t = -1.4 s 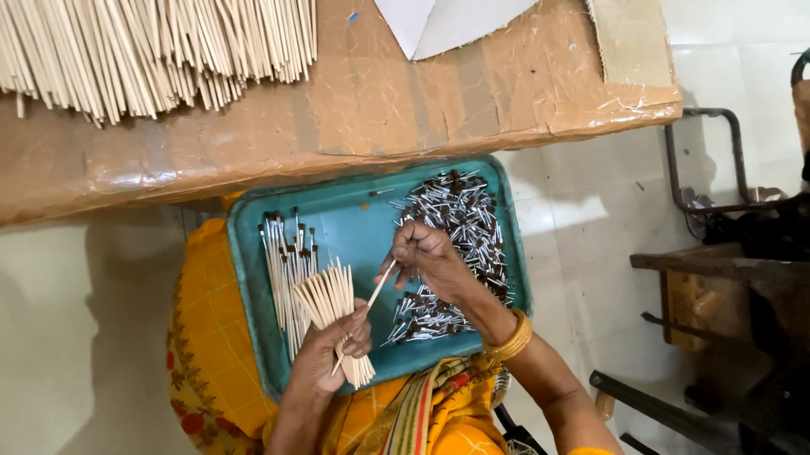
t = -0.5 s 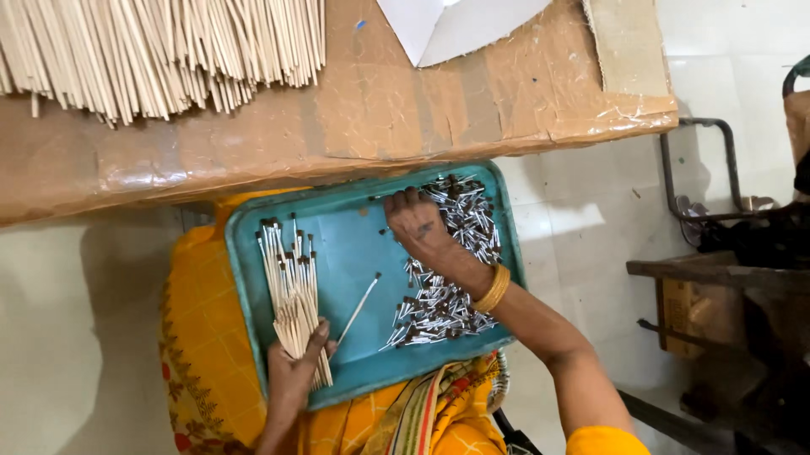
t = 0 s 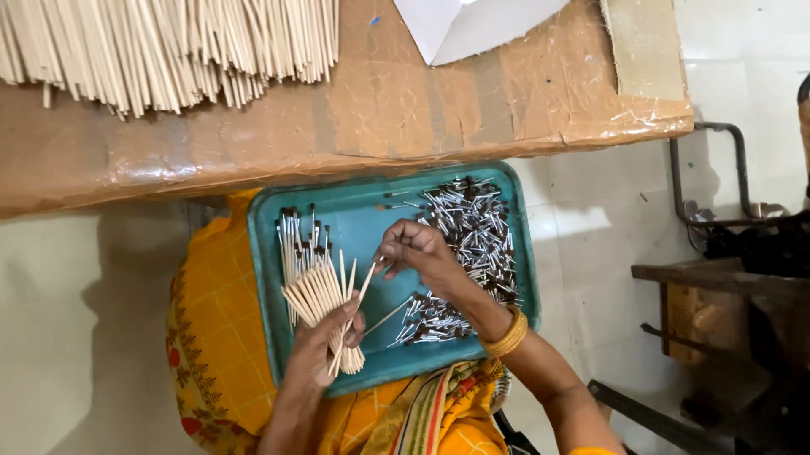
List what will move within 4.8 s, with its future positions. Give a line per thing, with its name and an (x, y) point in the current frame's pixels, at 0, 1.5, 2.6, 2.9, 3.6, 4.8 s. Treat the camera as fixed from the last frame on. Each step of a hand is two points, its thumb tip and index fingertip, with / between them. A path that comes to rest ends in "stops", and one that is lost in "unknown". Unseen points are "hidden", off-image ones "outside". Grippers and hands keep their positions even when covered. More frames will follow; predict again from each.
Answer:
bundle of wooden sticks: (324, 311) (327, 317) (317, 322) (324, 317) (301, 330) (318, 319)
thin wooden paintbrush: (354, 311) (371, 305) hidden hidden hidden hidden
thin wooden paintbrush: (343, 291) (357, 314) hidden hidden hidden hidden
thin wooden paintbrush: hidden (343, 291) (345, 300) (357, 311) (356, 319) hidden
left hand: (350, 306)/(355, 297) (350, 314)/(356, 300) (342, 317)/(340, 309) (353, 312)/(357, 303) (328, 332)/(328, 322) (354, 317)/(354, 309)
right hand: (389, 246)/(386, 250) (391, 250)/(391, 253) (383, 238)/(387, 232) (394, 246)/(394, 252) (392, 213)/(392, 203) (385, 263)/(389, 266)

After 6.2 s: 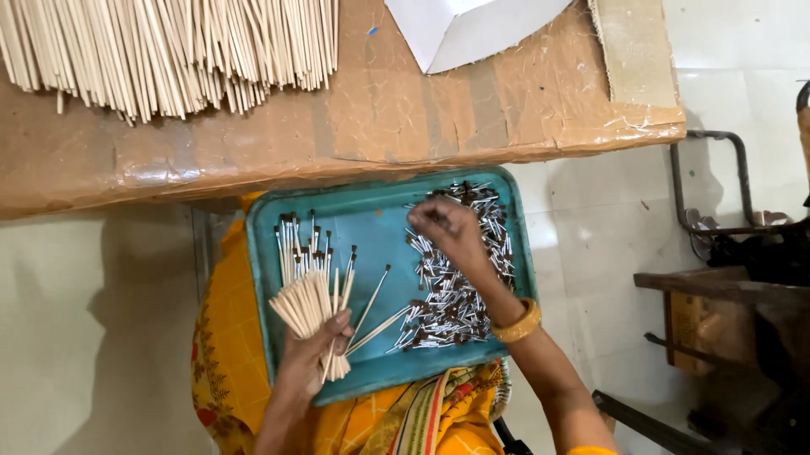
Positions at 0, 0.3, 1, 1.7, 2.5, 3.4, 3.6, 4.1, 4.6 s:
bundle of wooden sticks: (311, 318) (332, 313) (363, 328) (330, 316) (348, 317) (341, 309) (354, 312) (346, 316) (367, 320)
thin wooden paintbrush: (344, 301) (368, 309) (376, 292) (378, 308) (378, 308) hidden hidden hidden hidden
thin wooden paintbrush: hidden hidden hidden hidden hidden (375, 309) (384, 295) (380, 298) hidden
left hand: (340, 316)/(337, 308) (361, 312)/(366, 301) (360, 337)/(360, 313) (361, 316)/(363, 307) (361, 324)/(355, 309) (371, 308)/(375, 300) (377, 311)/(375, 307) (369, 320)/(369, 312) (353, 342)/(356, 307)
right hand: (416, 221)/(415, 215) (402, 250)/(401, 255) (391, 265)/(389, 269) (411, 225)/(412, 218) (393, 242)/(394, 241) (407, 260)/(407, 261) (397, 271)/(398, 277) (393, 277)/(397, 279) (424, 245)/(414, 233)

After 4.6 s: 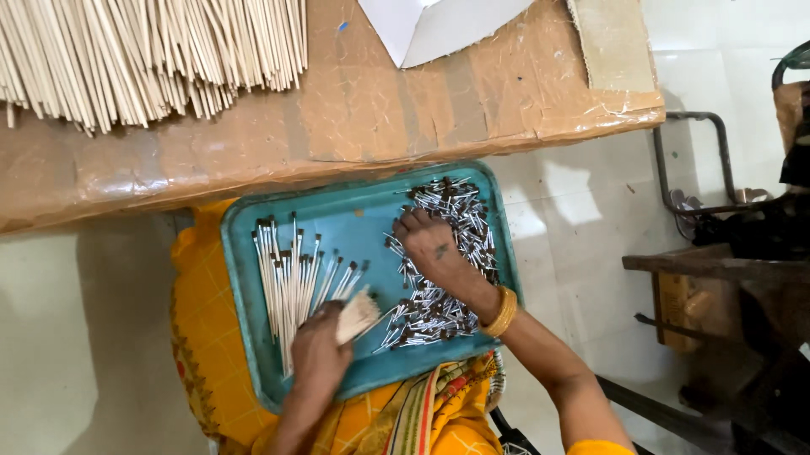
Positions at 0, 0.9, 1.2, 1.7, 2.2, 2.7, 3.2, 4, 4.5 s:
bundle of wooden sticks: (356, 317) (318, 313) (354, 321) (310, 327) (329, 310) (334, 308) (306, 317) (320, 312) (347, 321)
thin wooden paintbrush: hidden (356, 304) (370, 289) (373, 306) (373, 306) hidden hidden hidden hidden
thin wooden paintbrush: hidden hidden hidden hidden (356, 310) (368, 293) (370, 308) (370, 308) hidden
left hand: (343, 340)/(344, 305) (351, 309)/(352, 300) (355, 326)/(357, 301) (331, 326)/(333, 319) (357, 304)/(356, 296) (361, 309)/(355, 304) (331, 317)/(320, 303) (352, 309)/(353, 298) (351, 324)/(354, 309)
right hand: (409, 238)/(399, 227) (390, 245)/(390, 251) (384, 265)/(385, 272) (396, 230)/(395, 225) (393, 244)/(393, 249) (384, 259)/(387, 264) (385, 221)/(379, 206) (389, 242)/(388, 252) (376, 261)/(377, 267)

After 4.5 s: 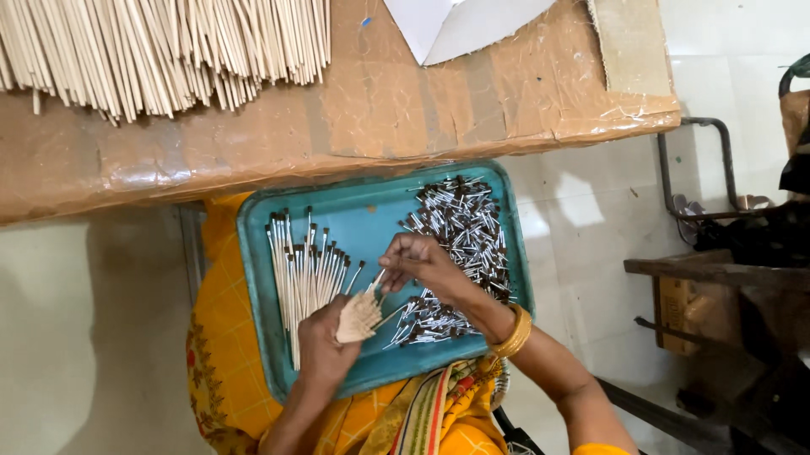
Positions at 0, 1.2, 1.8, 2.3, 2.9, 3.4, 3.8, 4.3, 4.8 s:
bundle of wooden sticks: (357, 318) (331, 306) (316, 322) (320, 310) (363, 321) (336, 311) (340, 314) (344, 309) (347, 299)
thin wooden paintbrush: hidden hidden hidden (358, 298) (378, 284) (380, 296) (381, 291) (378, 286) (381, 303)
left hand: (360, 322)/(364, 306) (363, 309)/(364, 298) (338, 324)/(334, 313) (356, 308)/(350, 296) (363, 316)/(365, 296) (375, 308)/(374, 299) (376, 306)/(376, 298) (377, 304)/(378, 294) (346, 304)/(337, 277)
right hand: (386, 259)/(387, 265) (396, 257)/(397, 260) (432, 205)/(425, 195) (399, 236)/(397, 231) (395, 255)/(397, 262) (401, 257)/(405, 258) (408, 243)/(399, 252) (391, 255)/(398, 259) (400, 241)/(408, 230)

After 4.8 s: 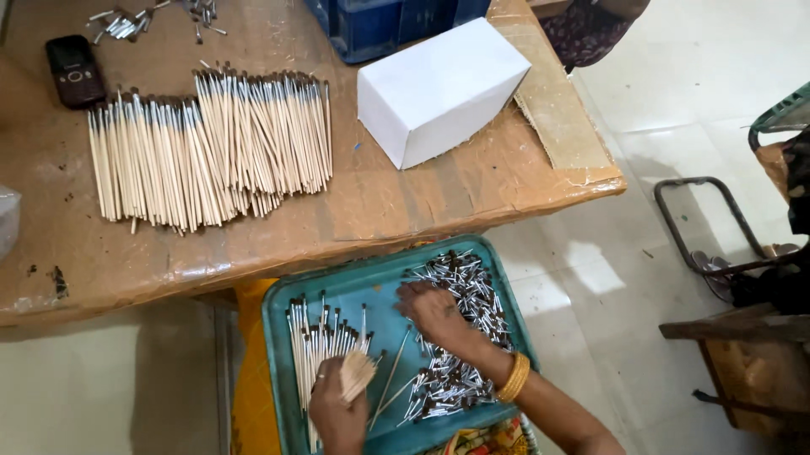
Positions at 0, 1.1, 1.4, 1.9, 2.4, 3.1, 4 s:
bundle of wooden sticks: (356, 375) (332, 383) (331, 383) (348, 381) (351, 384) (348, 393) (333, 383)
left hand: (356, 381)/(344, 355) (353, 389)/(349, 373) (352, 390)/(342, 369) (374, 377)/(376, 363) (375, 382)/(378, 372) (379, 388)/(381, 380) (355, 376)/(358, 365)
right hand: (395, 313)/(401, 303) (418, 317)/(414, 303) (415, 309)/(407, 283) (399, 322)/(397, 327) (408, 323)/(409, 327) (399, 338)/(402, 338) (402, 281)/(398, 273)

